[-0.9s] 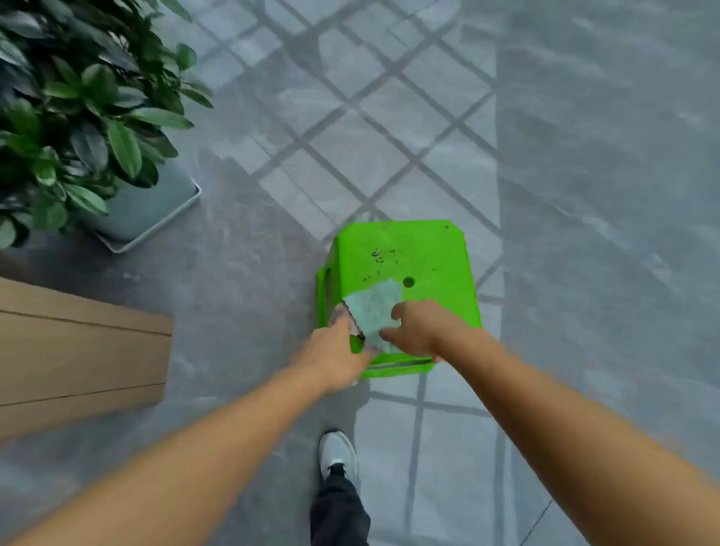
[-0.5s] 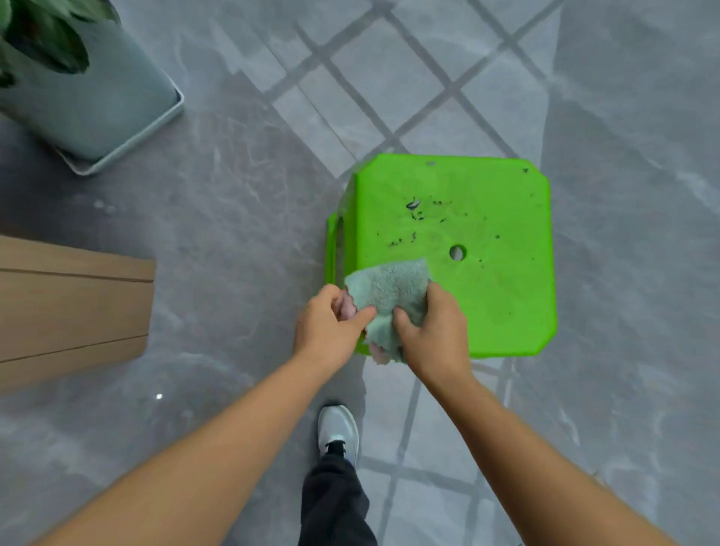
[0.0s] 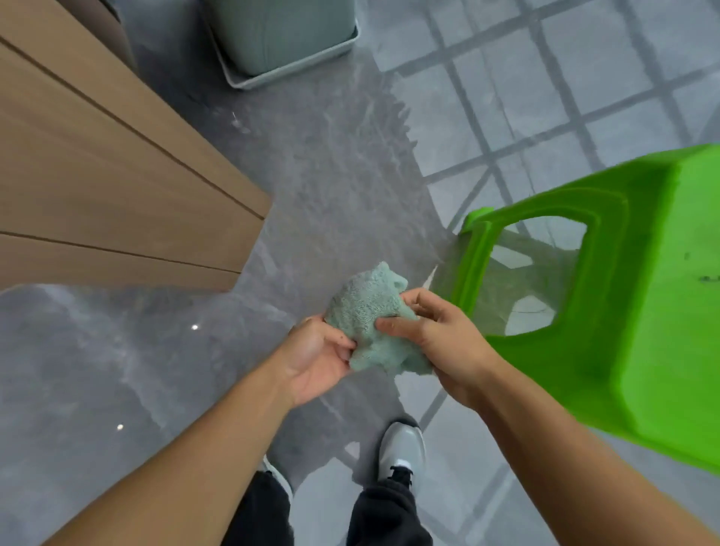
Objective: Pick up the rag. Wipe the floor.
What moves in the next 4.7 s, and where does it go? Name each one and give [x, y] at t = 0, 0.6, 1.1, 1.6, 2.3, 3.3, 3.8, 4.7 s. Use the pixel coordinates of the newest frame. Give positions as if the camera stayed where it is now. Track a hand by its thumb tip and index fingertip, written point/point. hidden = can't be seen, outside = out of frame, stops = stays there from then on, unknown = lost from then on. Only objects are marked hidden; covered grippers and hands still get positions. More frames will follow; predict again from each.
green and pink rag: [374, 320] [262, 270] [252, 287] [248, 298] [262, 245] [122, 282] [177, 309] [228, 317]
left hand: [356, 353]/[383, 316] [253, 285]/[247, 287] [257, 319]/[228, 312] [256, 326]/[226, 315] [257, 319]/[227, 312] [235, 347]/[201, 347] stops
right hand: [377, 331]/[387, 317] [266, 278]/[262, 243] [263, 308]/[250, 289] [248, 336]/[236, 309] [252, 278]/[258, 249] [127, 303]/[122, 280] [184, 329]/[175, 302] [248, 333]/[228, 314]

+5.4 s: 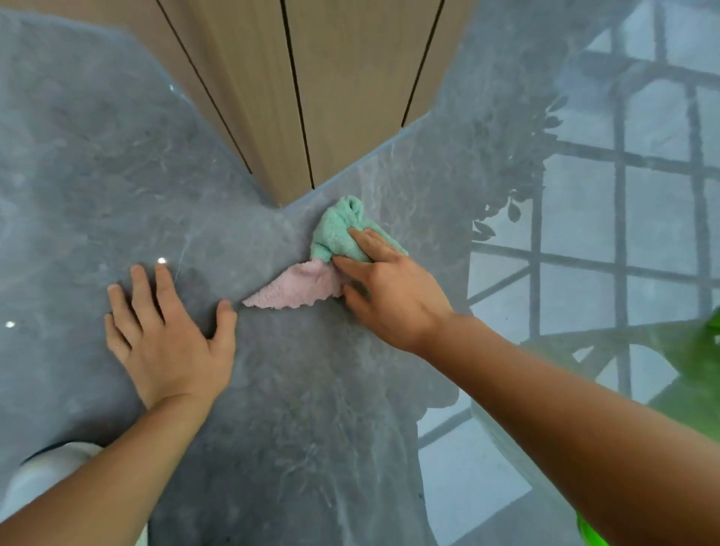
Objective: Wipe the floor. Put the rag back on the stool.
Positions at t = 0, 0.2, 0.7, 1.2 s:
green and pink rag: [330, 256] [345, 255] hidden hidden
left hand: [221, 306]/[157, 274] [239, 287]/[182, 281] unknown
right hand: [344, 282]/[332, 259] [362, 283]/[345, 263] unknown

